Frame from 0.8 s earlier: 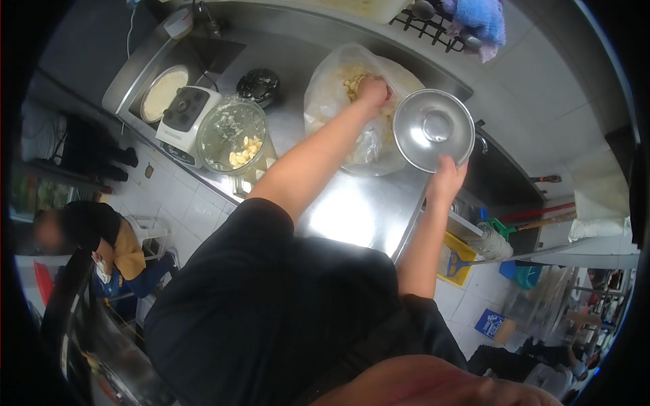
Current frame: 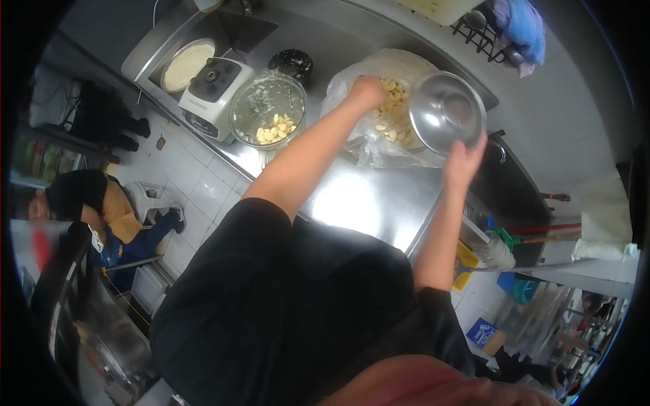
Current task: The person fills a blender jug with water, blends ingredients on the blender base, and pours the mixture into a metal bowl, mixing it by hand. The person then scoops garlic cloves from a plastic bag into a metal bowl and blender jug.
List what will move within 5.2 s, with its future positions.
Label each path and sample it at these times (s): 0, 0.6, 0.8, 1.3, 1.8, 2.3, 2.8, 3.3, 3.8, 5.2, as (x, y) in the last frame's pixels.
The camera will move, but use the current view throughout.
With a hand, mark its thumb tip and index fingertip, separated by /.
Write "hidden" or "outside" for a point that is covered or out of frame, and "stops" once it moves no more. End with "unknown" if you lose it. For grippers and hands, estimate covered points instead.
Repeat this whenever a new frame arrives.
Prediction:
small metal bowl: (447, 113) (402, 78) (392, 70) (381, 91) (394, 86) (434, 84) (277, 69) (404, 82) (379, 89) (373, 66)
clear plastic bag of garlic cloves: (384, 110) (402, 108) (397, 103) (390, 104) (392, 110) stops
left hand: (380, 93)/(376, 92) (380, 78)/(380, 62) (377, 89)/(369, 69) (361, 98)/(350, 81) (388, 92)/(370, 84) (429, 88)/(412, 59) (279, 71)/(254, 52) (298, 102)/(293, 83) (369, 111)/(344, 88) (373, 80)/(327, 37)
right hand: (457, 142)/(474, 122) (416, 99)/(419, 73) (404, 86)/(407, 62) (395, 94)/(405, 73) (395, 98)/(409, 89) (429, 103)/(449, 95) (309, 91)/(326, 50) (419, 96)/(431, 68) (386, 103)/(399, 76) (366, 110)/(412, 78)

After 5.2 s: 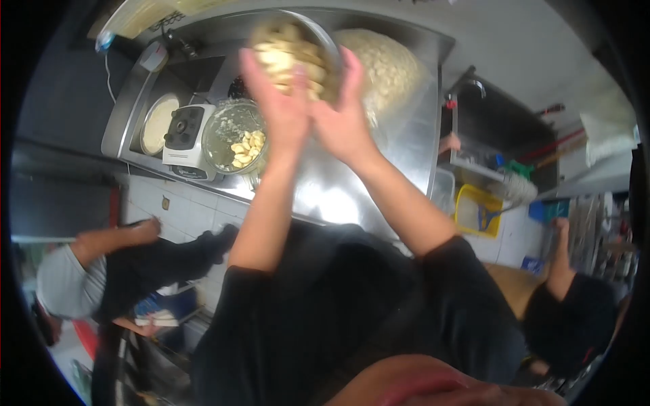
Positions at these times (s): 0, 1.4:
small metal bowl: (297, 59) (366, 75)
left hand: (303, 70)/(247, 53) (364, 83)/(359, 64)
right hand: (307, 100)/(338, 52) (382, 99)/(405, 79)

